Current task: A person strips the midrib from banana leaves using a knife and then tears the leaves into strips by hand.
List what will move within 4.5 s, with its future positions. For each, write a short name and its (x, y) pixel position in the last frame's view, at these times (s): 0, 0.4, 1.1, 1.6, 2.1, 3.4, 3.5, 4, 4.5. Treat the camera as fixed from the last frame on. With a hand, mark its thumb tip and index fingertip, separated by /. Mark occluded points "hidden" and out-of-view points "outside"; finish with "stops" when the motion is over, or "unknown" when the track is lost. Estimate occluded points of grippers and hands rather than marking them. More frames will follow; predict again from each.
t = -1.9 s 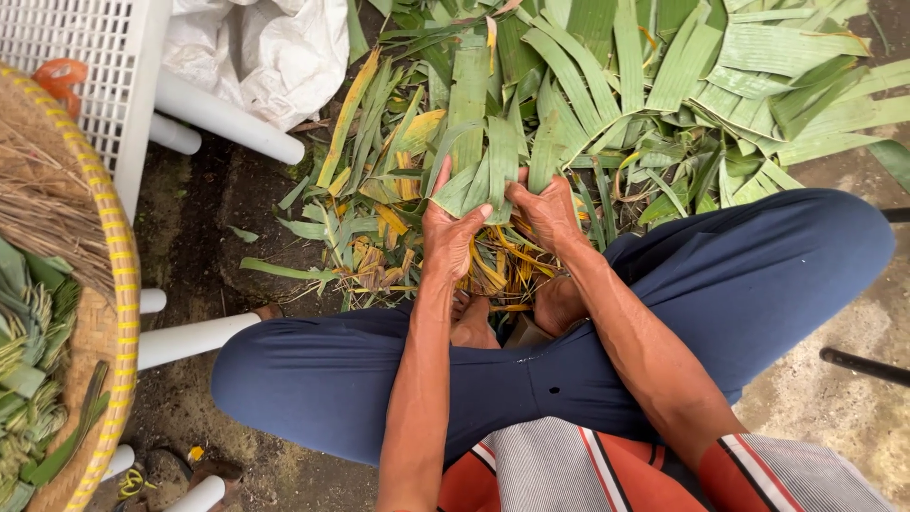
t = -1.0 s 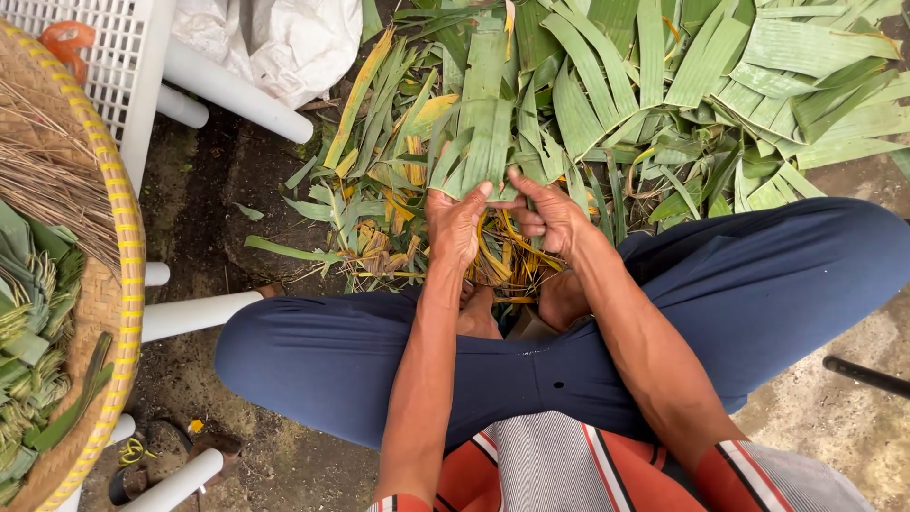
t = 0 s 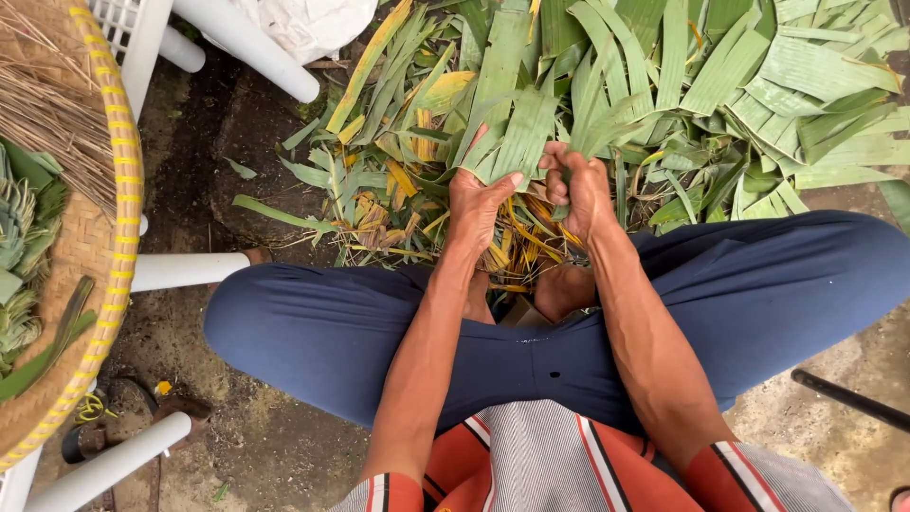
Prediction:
bunch of green banana leaf strips: (594, 131) (584, 137) (623, 127) (574, 137) (570, 138) (636, 130) (570, 128) (573, 135) (630, 122)
green banana leaf piece: (512, 142) (491, 141) (508, 145) (501, 137) (498, 141) (477, 134) (492, 130) (478, 132) (481, 132)
left hand: (523, 176)/(492, 129) (494, 160)/(490, 146) (505, 167)/(497, 143) (511, 165)/(497, 139) (509, 169)/(497, 157) (489, 159)/(482, 150) (504, 162)/(494, 153) (470, 150)/(492, 152) (469, 155)/(493, 148)
right hand: (560, 149)/(549, 150) (540, 152)/(551, 161) (597, 146)/(586, 150) (528, 162)/(533, 176) (533, 167)/(537, 173) (589, 138)/(586, 153) (539, 150)/(538, 166) (533, 152)/(538, 157) (594, 146)/(586, 153)

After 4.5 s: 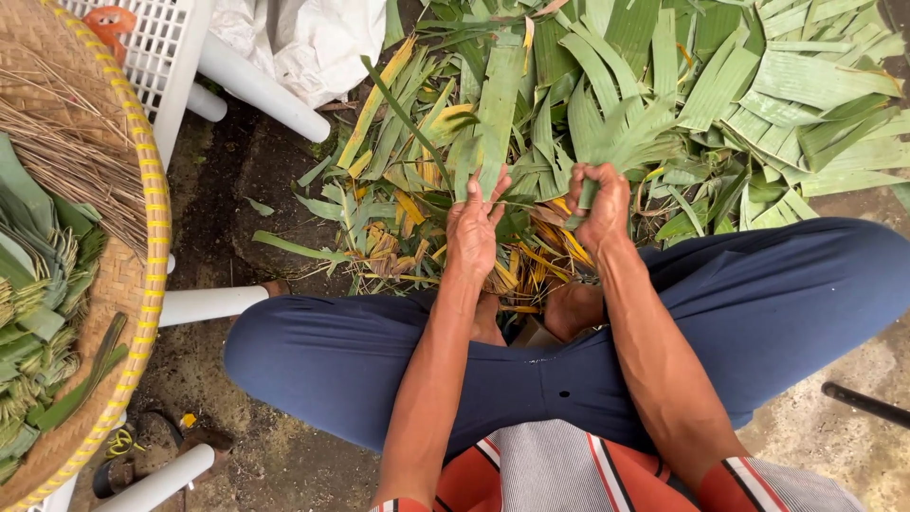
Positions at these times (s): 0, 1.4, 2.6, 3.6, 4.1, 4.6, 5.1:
bunch of green banana leaf strips: (620, 139) (561, 146) (666, 145) (572, 153) (671, 132) (580, 153) (552, 179)
green banana leaf piece: (476, 156) (502, 165) (481, 158) (517, 178) hidden hidden hidden
left hand: (466, 178)/(490, 171) (500, 191)/(499, 181) (480, 180)/(492, 174) (478, 186)/(494, 182) (464, 188)/(481, 182) (474, 195)/(491, 186) (466, 196)/(483, 186)
right hand: (587, 164)/(580, 171) (521, 177)/(522, 179) (626, 134)/(621, 134) (529, 174)/(541, 179) (644, 123)/(636, 144) (562, 169)/(555, 157) (525, 182)/(513, 203)

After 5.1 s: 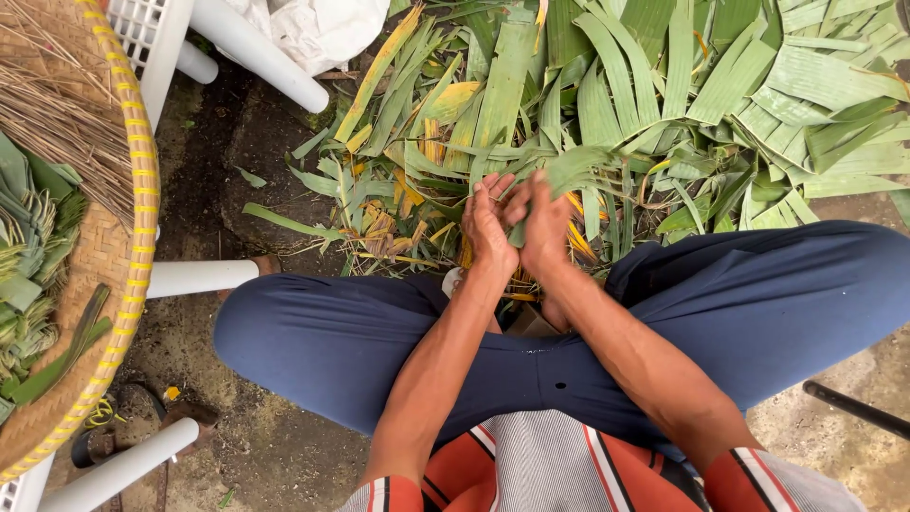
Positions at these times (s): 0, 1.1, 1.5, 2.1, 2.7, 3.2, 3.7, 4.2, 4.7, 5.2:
bunch of green banana leaf strips: (566, 171) (535, 141) (613, 115) (580, 147) (562, 159) (572, 144) (639, 143) (567, 155) stops
green banana leaf piece: hidden hidden (494, 132) (494, 129) (494, 136) (517, 143) (510, 143) stops
left hand: (474, 183)/(492, 174) (471, 172)/(512, 188) (471, 165)/(472, 149) (468, 165)/(470, 137) (479, 167)/(483, 142) (506, 187)/(505, 177) (501, 186)/(489, 170) (507, 188)/(491, 175) (513, 188)/(494, 172) (519, 187)/(499, 171)
right hand: (539, 173)/(525, 193) (515, 201)/(511, 199) (595, 148)/(568, 160) (556, 158)/(535, 161) (529, 174)/(528, 181) (533, 171)/(533, 171) (610, 143)/(583, 151) (525, 176)/(530, 188) (524, 184)/(529, 193) (526, 189)/(528, 192)

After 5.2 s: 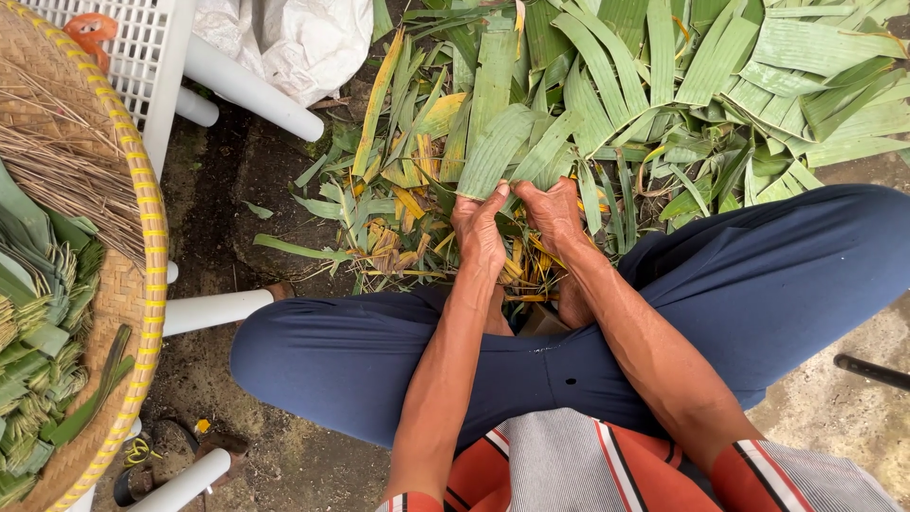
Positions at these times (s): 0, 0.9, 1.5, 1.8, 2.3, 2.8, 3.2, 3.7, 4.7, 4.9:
bunch of green banana leaf strips: (549, 154) (754, 144) (560, 146) (584, 153) (623, 127) (557, 150) (530, 183) (502, 169) (516, 163) (534, 159)
green banana leaf piece: (493, 152) (469, 153) (473, 152) (461, 154) (480, 151) (485, 155) (485, 154) (480, 143) hidden hidden
left hand: (511, 188)/(489, 175) (470, 186)/(455, 179) (456, 178)/(471, 177) (449, 182)/(462, 172) (467, 176)/(482, 168) (472, 176)/(490, 171) (479, 175)/(487, 192) (476, 174)/(477, 188) (480, 177)/(494, 180) (475, 172)/(504, 194)
right hand: (518, 189)/(521, 192) (698, 103)/(691, 108) (517, 175)/(526, 184) (566, 135)/(568, 150) (580, 152)/(577, 144) (525, 168)/(515, 187) (507, 183)/(499, 202) (513, 176)/(497, 213) (491, 206)/(501, 208) (499, 202)/(508, 198)

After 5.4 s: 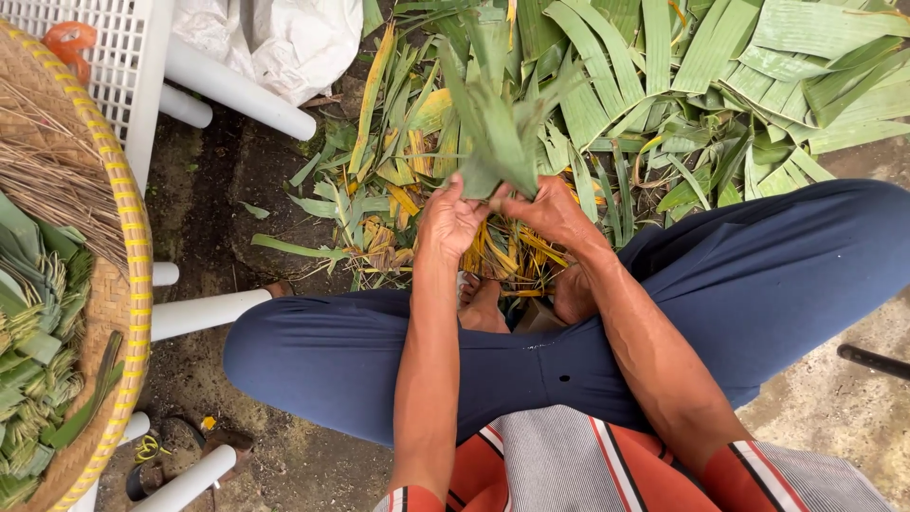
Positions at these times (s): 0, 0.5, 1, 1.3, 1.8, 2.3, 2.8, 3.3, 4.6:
bunch of green banana leaf strips: (505, 139) (541, 152) (561, 132) (568, 134) (568, 135) (567, 131) (778, 136) (545, 145) (559, 140)
green banana leaf piece: hidden (500, 144) (508, 131) (509, 139) (509, 140) (506, 135) (477, 151) (458, 150) (489, 146)
left hand: (454, 173)/(463, 170) (450, 161)/(463, 138) (476, 177)/(479, 172) (476, 172)/(483, 173) (478, 173)/(487, 174) (482, 178)/(487, 174) (455, 178)/(458, 186) (438, 181)/(447, 177) (471, 177)/(475, 178)
right hand: (499, 196)/(502, 202) (511, 169)/(515, 183) (520, 161)/(531, 170) (527, 161)/(536, 169) (531, 162)/(537, 170) (530, 161)/(535, 162) (758, 95)/(746, 96) (511, 155)/(515, 166) (523, 156)/(521, 165)

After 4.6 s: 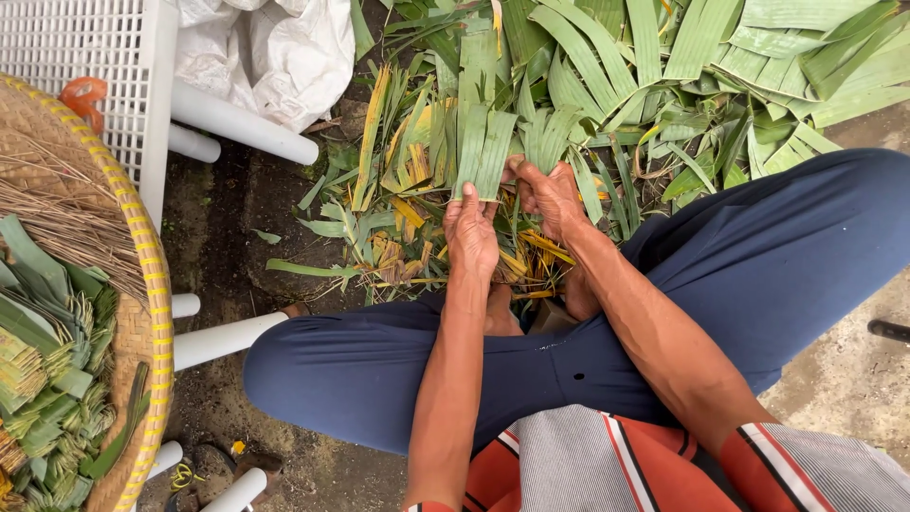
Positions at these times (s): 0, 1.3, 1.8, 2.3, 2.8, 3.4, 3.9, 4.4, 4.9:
bunch of green banana leaf strips: (546, 142) (542, 137) (540, 140) (541, 141) (540, 141) (540, 150) (732, 149) (539, 154) (609, 121)
green banana leaf piece: (482, 154) (487, 150) (487, 152) (489, 153) (489, 153) (483, 157) (450, 148) (475, 168) (469, 157)
left hand: (466, 186)/(471, 186) (471, 185)/(474, 184) (472, 186)/(472, 182) (472, 187)/(473, 182) (474, 189)/(475, 184) (471, 192)/(471, 187) (434, 189)/(438, 184) (472, 194)/(478, 196) (467, 184)/(481, 186)
right hand: (512, 160)/(512, 169) (507, 172)/(513, 180) (508, 172)/(513, 186) (508, 172)/(513, 186) (508, 175)/(513, 183) (506, 176)/(514, 182) (688, 106)/(676, 111) (501, 169)/(513, 177) (578, 137)/(574, 136)

